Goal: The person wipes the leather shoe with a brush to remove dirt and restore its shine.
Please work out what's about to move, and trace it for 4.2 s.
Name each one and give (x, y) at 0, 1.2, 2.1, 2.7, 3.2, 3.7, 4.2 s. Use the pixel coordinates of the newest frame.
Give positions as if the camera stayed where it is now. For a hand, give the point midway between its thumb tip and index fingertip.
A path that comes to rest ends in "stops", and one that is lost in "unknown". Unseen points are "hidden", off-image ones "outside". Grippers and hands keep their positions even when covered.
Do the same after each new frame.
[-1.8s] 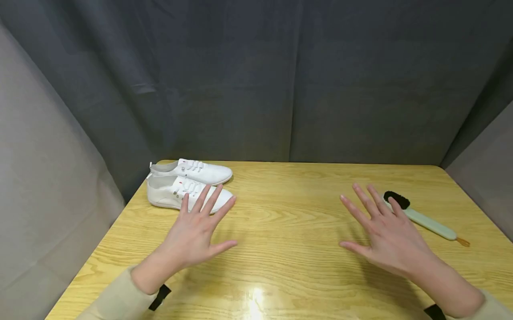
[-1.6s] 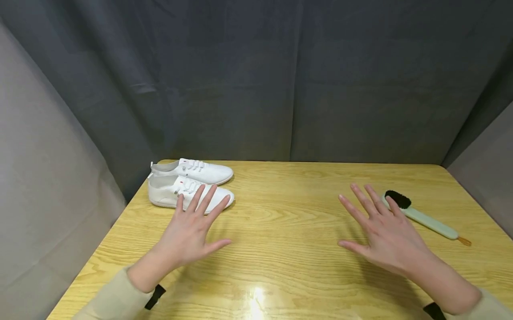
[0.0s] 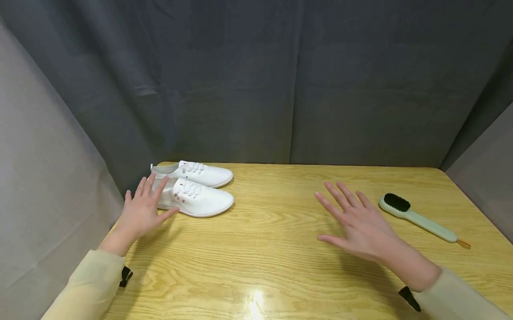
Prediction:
left hand: (183, 192) (175, 183) (174, 190) (172, 195) (164, 197) (173, 206) (173, 205)
right hand: (322, 214) (292, 212) (279, 207) (266, 205) unknown

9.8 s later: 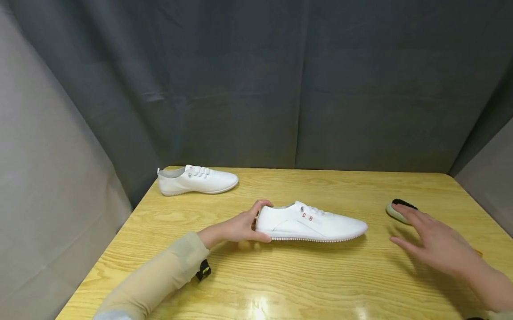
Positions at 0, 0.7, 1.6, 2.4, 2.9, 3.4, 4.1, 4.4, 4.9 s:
pale green shoe brush: (401, 209) (401, 209) (401, 209) (424, 219) (428, 208) (418, 196) (385, 190) (365, 192) (341, 198)
right hand: (395, 219) (414, 208) (430, 223) (430, 224) (429, 214) (416, 202) (380, 199) (365, 201) (345, 203)

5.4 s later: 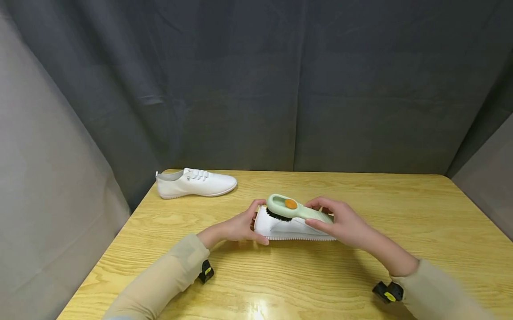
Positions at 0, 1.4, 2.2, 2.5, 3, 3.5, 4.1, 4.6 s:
white leather shoe: (301, 228) (302, 227) (301, 230) (307, 224) (301, 218) (307, 226) (303, 217) (302, 218)
pale green shoe brush: (303, 212) (303, 207) (300, 217) (318, 201) (298, 234) (316, 207) (308, 231) (307, 233)
right hand: (310, 215) (310, 210) (308, 218) (325, 204) (307, 233) (324, 209) (317, 231) (317, 233)

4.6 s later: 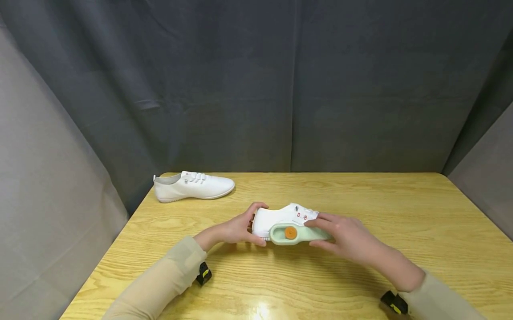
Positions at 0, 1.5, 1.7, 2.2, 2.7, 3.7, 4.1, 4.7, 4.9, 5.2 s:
white leather shoe: (300, 219) (303, 230) (305, 225) (301, 216) (290, 223) (295, 222) (305, 224) stops
pale green shoe brush: (305, 234) (328, 217) (339, 206) (322, 232) (330, 225) (334, 233) (353, 215) (345, 230) (343, 237) (354, 229)
right hand: (314, 233) (335, 218) (346, 209) (329, 233) (337, 226) (342, 234) (359, 218) (354, 233) (352, 238) (362, 231)

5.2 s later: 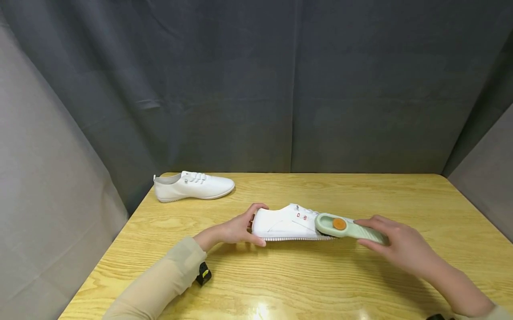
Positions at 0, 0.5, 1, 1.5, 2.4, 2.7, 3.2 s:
pale green shoe brush: (354, 230) (379, 219) (355, 237) (393, 227) (356, 224) (388, 222) (381, 218)
right hand: (361, 232) (384, 220) (364, 239) (398, 229) (363, 225) (393, 224) (388, 221)

